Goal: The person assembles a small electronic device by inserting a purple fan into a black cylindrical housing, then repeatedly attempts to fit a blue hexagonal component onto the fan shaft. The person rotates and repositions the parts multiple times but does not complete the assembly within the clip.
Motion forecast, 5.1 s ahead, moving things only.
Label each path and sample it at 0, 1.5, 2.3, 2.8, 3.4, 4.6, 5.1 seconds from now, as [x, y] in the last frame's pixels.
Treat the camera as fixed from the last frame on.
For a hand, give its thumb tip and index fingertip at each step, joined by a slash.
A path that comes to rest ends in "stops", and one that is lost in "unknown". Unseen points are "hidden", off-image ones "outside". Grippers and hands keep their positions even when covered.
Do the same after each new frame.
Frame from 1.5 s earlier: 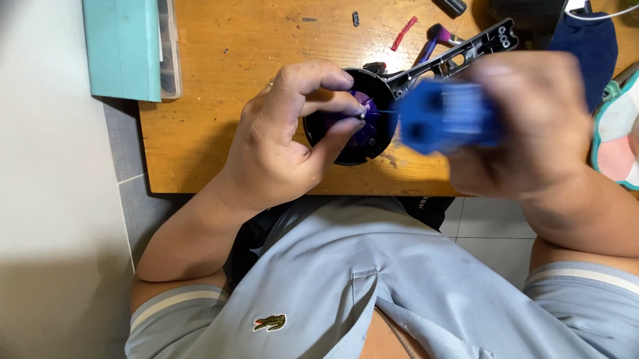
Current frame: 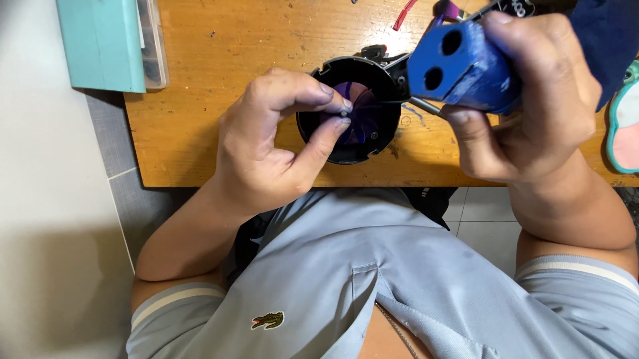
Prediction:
blue hexagonal metal block: [462, 68] [509, 129] [497, 70] [481, 71] [475, 72] [453, 77] [450, 78]
black hair dryer housing with purple fan: [348, 110] [365, 126] [350, 99] [343, 100] [342, 102] [346, 117] [345, 116]
small metal screwdriver bit: [344, 114] [337, 138] [318, 90] hidden hidden [346, 120] [346, 118]
left hand: [343, 119]/[319, 97] [325, 147]/[290, 148] [312, 96]/[292, 92] [336, 88]/[342, 91] [334, 95]/[343, 97] [346, 118]/[333, 89] [348, 118]/[334, 89]
right hand: [459, 112]/[495, 22] [470, 152]/[521, 80] [455, 111]/[539, 78] [446, 115]/[514, 45] [438, 113]/[503, 43] [441, 123]/[494, 45] [440, 124]/[493, 46]

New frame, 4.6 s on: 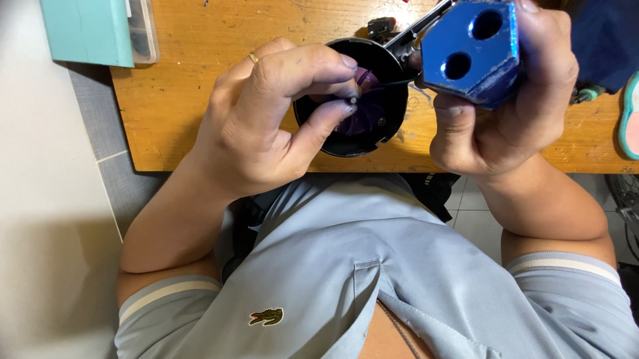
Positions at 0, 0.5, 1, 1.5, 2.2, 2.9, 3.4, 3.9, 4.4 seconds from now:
blue hexagonal metal block: [471, 53] [468, 55] [445, 60] [449, 94] [413, 113] [444, 77] [441, 85] [439, 83] [445, 116]
black hair dryer housing with purple fan: [351, 98] [351, 97] [355, 104] [355, 106] [358, 107] [358, 108] [341, 112] stops
small metal screwdriver bit: [352, 101] [352, 99] [359, 106] [362, 109] [361, 113] [361, 117] [342, 122] [344, 122] [355, 125]
left hand: [352, 99]/[339, 65] [354, 99]/[340, 65] [351, 101]/[345, 56] [362, 110]/[338, 35] [365, 113]/[341, 39] [356, 116]/[336, 69] [342, 122]/[322, 84] [341, 120]/[331, 91] [349, 123]/[330, 80]
right hand: [455, 105]/[520, 15] [453, 107]/[518, 17] [447, 99]/[491, 11] [460, 127]/[490, 41] [443, 102]/[430, 74] [439, 107]/[482, 31] [432, 132]/[485, 51] [431, 130]/[483, 47] [462, 125]/[495, 69]

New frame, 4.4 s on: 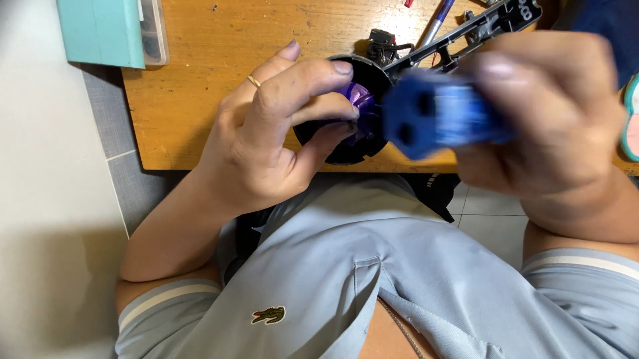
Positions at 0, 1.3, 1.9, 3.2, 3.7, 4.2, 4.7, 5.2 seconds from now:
blue hexagonal metal block: [442, 114] [431, 113] [463, 124] [448, 89] [486, 69] [483, 34] [523, 40] [547, 48]
black hair dryer housing with purple fan: [344, 110] [342, 117] [343, 116] [343, 111] [361, 105] [368, 79] [363, 65] [401, 95]
small metal screwdriver bit: [354, 122] [354, 123] [356, 122] [251, 104] hidden hidden hidden hidden
left hand: [349, 121]/[331, 77] [352, 125]/[339, 70] [352, 129]/[340, 73] [235, 104]/[244, 100] [293, 66]/[301, 59] [368, 137]/[328, 32] [368, 130]/[341, 37] [389, 137]/[354, 57]
right hand: [458, 123]/[490, 67] [435, 152]/[439, 81] [455, 153]/[497, 110] [436, 136]/[500, 63] [452, 121]/[527, 50] [453, 76]/[533, 4] [484, 74]/[567, 0] [524, 69]/[565, 17]

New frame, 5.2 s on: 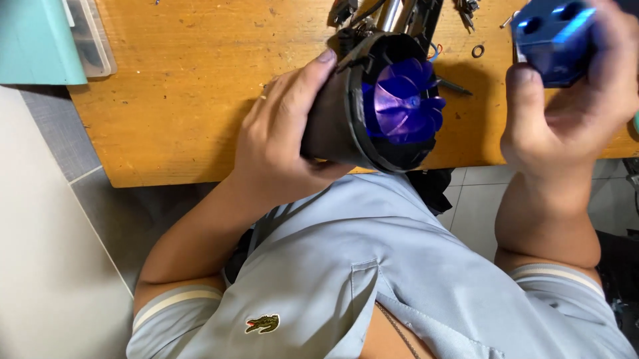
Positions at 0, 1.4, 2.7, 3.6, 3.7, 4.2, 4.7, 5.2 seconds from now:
blue hexagonal metal block: [555, 42] [525, 44] stops
black hair dryer housing with purple fan: [379, 105] [361, 105] [353, 93] [350, 42] [352, 42] [384, 53] [367, 83] [365, 71]
left hand: [370, 149]/[319, 67] [324, 85]/[340, 59] [335, 93]/[333, 35] [333, 138]/[337, 42] [338, 139]/[341, 30] [358, 125]/outside [347, 83]/[341, 12] [356, 87]/[342, 3]
right hand: [526, 67]/outside [401, 142]/[421, 93] [398, 115]/[406, 73] [375, 113]/outside [370, 117]/outside [408, 115]/outside [410, 114]/[425, 73] [401, 115]/[426, 63]

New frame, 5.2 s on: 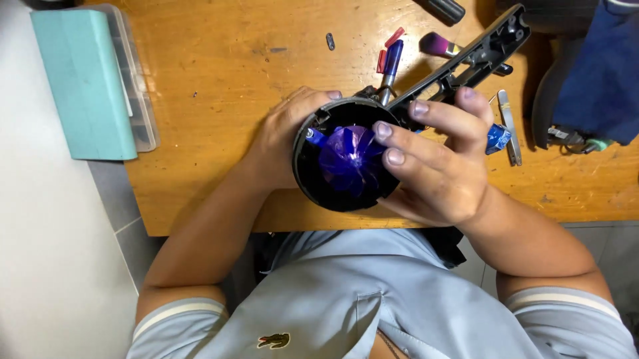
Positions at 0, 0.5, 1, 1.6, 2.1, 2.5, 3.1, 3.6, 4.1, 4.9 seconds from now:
black hair dryer housing with purple fan: [347, 154] [343, 155] [345, 160] [348, 149] [342, 111] [363, 152] [353, 174] [355, 158] [276, 88] [308, 104]
dark grey precision screwdriver: [394, 174] [394, 174] [394, 174] [394, 174] [394, 174] [394, 174] [394, 174] [394, 174] [394, 174] [384, 157]
left hand: [347, 160]/[328, 101] [341, 148]/[328, 99] [333, 135]/[320, 100] [338, 154]/[314, 98] [342, 178]/[333, 100] [349, 197]/[322, 108] [348, 212]/[326, 122] [348, 188]/[320, 107] [315, 112]/[293, 82] [339, 146]/[297, 66]
right hand: [377, 193]/[392, 155] [379, 198]/[383, 163] [382, 197]/[386, 169] [372, 191]/[402, 153] [375, 163]/[424, 105] [383, 219]/[415, 147] [378, 231]/[392, 184] [361, 225]/[372, 162] [315, 171]/[306, 156] [426, 139]/[427, 130]

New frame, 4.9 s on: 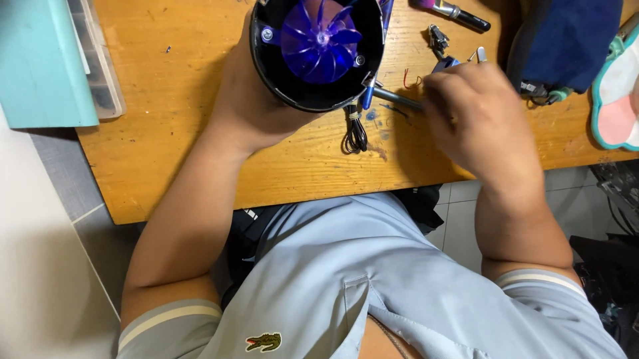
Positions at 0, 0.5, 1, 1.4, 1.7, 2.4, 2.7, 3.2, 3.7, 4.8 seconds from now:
black hair dryer housing with purple fan: [316, 50] [318, 49] [327, 55] [336, 56] [335, 56] [328, 61] [326, 64] [325, 64] [338, 82] [335, 98]
dark grey precision screwdriver: [401, 100] [409, 79] [500, 41] outside outside outside [491, 52] [421, 125] [421, 125] hidden
left hand: [349, 96]/[304, 5] [343, 92]/[301, 4] [336, 103]/[297, 19] [341, 110]/[308, 15] [339, 106]/[308, 9] [359, 142]/[308, 6] [365, 136]/[316, 25] [352, 131]/[315, 21] [362, 145]/[331, 47] [344, 124]/[344, 70]
right hand: [426, 92]/[427, 81] [416, 100]/[413, 64] [537, 20]/[532, 3] outside outside [464, 4]/outside [484, 57]/[491, 13] [349, 138]/[340, 134] [332, 225]/[304, 222] [351, 74]/[358, 80]

